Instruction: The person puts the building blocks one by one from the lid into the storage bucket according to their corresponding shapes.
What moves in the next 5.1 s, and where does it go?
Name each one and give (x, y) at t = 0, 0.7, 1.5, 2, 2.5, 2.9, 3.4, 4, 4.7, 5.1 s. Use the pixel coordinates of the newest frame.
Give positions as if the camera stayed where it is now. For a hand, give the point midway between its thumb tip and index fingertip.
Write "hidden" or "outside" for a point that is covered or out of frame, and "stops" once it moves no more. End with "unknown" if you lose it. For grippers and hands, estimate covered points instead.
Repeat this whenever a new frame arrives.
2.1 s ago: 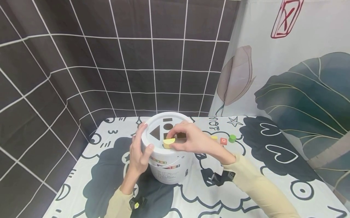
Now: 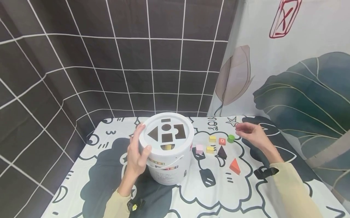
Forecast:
green cylinder block: (231, 139) (231, 139) (231, 139) (230, 139) (228, 133) (223, 129) (216, 125) (203, 120) (179, 121) (171, 123)
right hand: (239, 130) (238, 136) (237, 139) (235, 139) (232, 133) (227, 129) (220, 124) (207, 119) (183, 120) (174, 121)

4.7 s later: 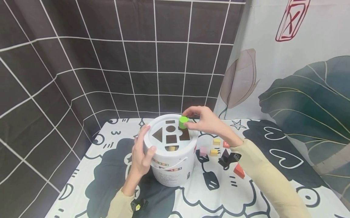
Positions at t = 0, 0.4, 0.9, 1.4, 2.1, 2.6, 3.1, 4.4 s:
green cylinder block: (183, 122) (175, 124) (172, 125) (171, 126) hidden hidden hidden hidden
right hand: (187, 122) (179, 123) (175, 125) (174, 125) (216, 116) (234, 135) (234, 150) (230, 155)

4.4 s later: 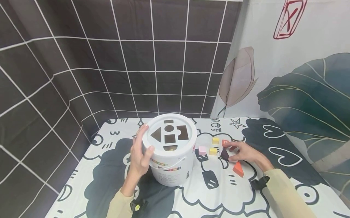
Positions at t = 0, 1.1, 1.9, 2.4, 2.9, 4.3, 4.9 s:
dark purple triangle block: (225, 154) (223, 140) (215, 130) (204, 122) (185, 123) (157, 131) hidden
right hand: (229, 154) (228, 138) (220, 128) (210, 121) (192, 121) (162, 130) (175, 122)

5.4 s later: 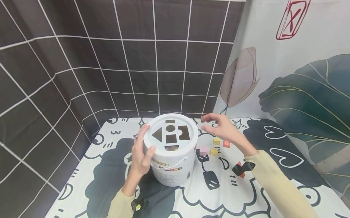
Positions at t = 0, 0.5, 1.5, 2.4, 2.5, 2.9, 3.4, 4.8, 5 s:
pink cube block: (203, 150) (203, 150) (203, 151) (204, 150) (205, 148) (210, 135) (211, 124) (173, 134) (172, 135)
right hand: (205, 125) (212, 141) (209, 149) (208, 150) (209, 148) (216, 134) (217, 124) (179, 134) (177, 135)

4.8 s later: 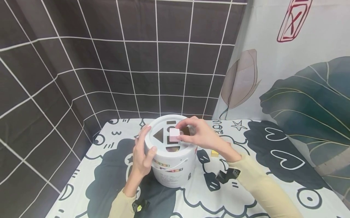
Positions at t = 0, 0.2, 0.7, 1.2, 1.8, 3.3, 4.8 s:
yellow rectangular block: (215, 153) (215, 153) (215, 153) (215, 153) (215, 153) (215, 153) (205, 119)
right hand: (180, 135) (179, 136) (191, 130) (218, 132) (224, 145) (220, 153) (210, 118)

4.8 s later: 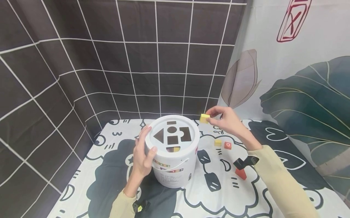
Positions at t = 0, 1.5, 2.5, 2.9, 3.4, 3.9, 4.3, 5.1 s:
yellow rectangular block: (205, 119) (172, 119) hidden hidden hidden hidden hidden hidden
small yellow block: (218, 143) (218, 143) (218, 143) (218, 143) (218, 143) (218, 142) (218, 142) (216, 129)
right hand: (210, 118) (176, 118) (215, 123) (224, 132) (225, 138) (224, 140) (223, 141) (223, 129)

